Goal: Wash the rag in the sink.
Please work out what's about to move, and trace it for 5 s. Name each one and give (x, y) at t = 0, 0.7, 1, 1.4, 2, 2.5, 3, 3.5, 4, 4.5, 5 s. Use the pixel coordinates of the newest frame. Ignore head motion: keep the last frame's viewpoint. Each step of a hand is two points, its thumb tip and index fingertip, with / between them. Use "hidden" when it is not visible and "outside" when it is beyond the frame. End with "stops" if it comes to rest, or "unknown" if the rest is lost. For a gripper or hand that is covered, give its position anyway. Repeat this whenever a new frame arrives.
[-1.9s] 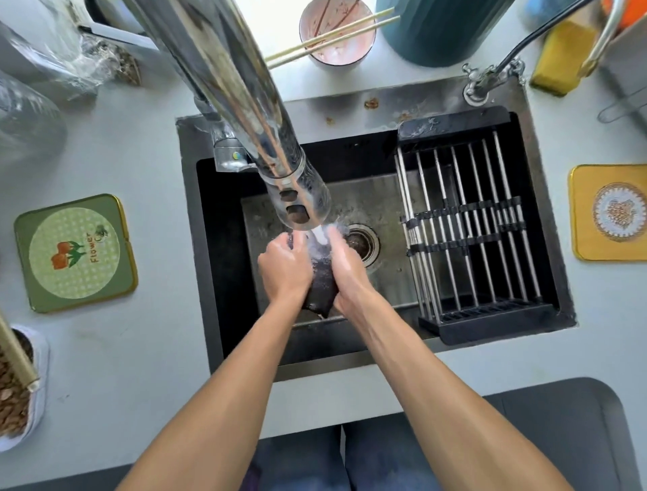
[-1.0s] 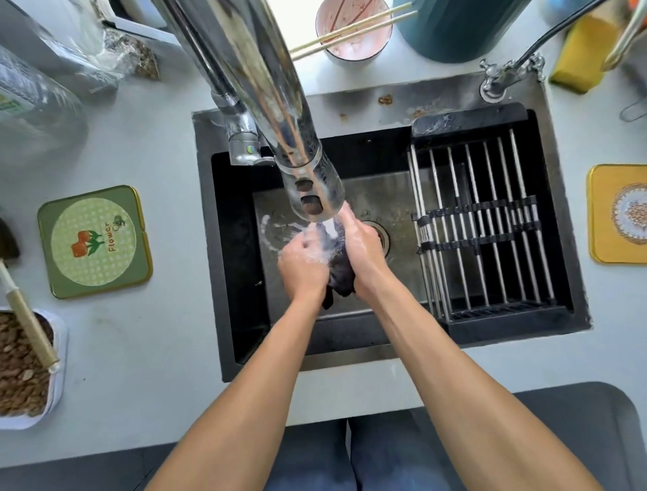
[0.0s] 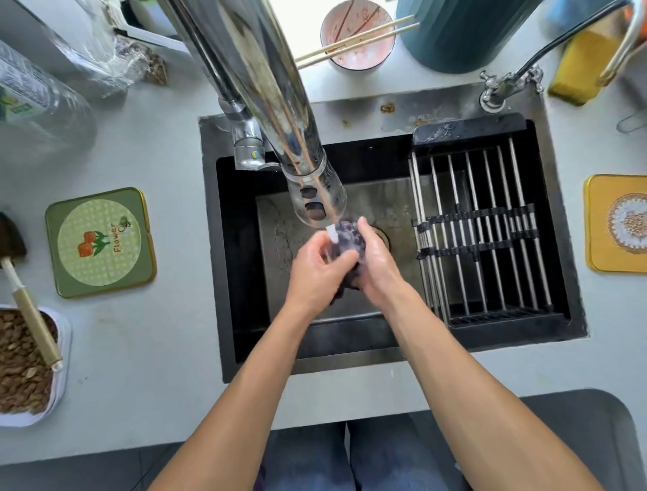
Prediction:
dark gray rag: (348, 251) (339, 274) (347, 271) (347, 262) (325, 301) (323, 284) (335, 270) (323, 278) (329, 270) (338, 267) (339, 295)
left hand: (353, 255)/(349, 244) (263, 166)/(267, 178) (269, 131)/(273, 129) (371, 272)/(352, 248) (348, 289)/(358, 300) (342, 309)/(332, 303) (324, 259)/(322, 255) (347, 290)/(332, 294) (340, 303)/(316, 292) (328, 266)/(326, 260) (371, 317)/(341, 318)
right hand: (358, 221)/(329, 237) (353, 229)/(328, 240) (364, 228)/(339, 243) (368, 225)/(326, 245) (354, 290)/(322, 254) (346, 262)/(320, 254) (331, 299)/(355, 283) (356, 281)/(327, 248) (342, 268)/(344, 259) (336, 286)/(352, 285) (341, 281)/(336, 266)

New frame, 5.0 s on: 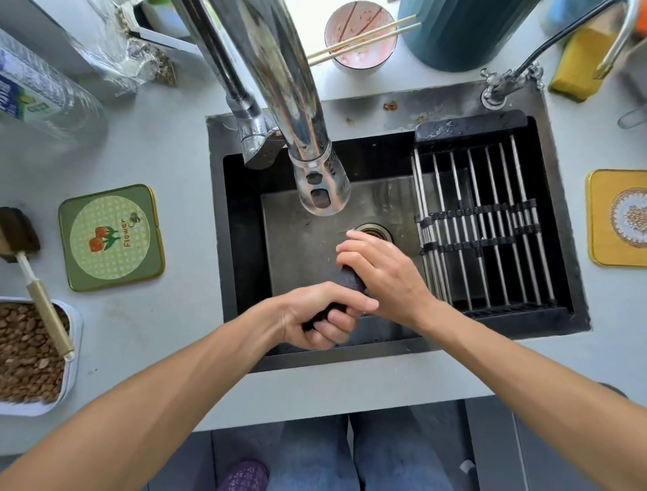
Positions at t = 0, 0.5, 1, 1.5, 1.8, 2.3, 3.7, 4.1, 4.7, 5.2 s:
dark gray rag: (344, 289) (344, 268) (341, 267) (351, 274) (354, 272) (358, 284) outside outside outside outside
left hand: (375, 309)/(346, 309) (347, 295)/(331, 291) (334, 266)/(326, 257) (342, 271)/(334, 261) (350, 283)/(336, 282) (353, 290)/(362, 308) outside outside (646, 350)/outside (646, 375)/outside
right hand: (345, 275)/(341, 260) (351, 266)/(358, 259) (341, 293)/(350, 290) (345, 303)/(362, 296) (351, 289)/(364, 263) (380, 278)/(365, 270) outside outside outside outside

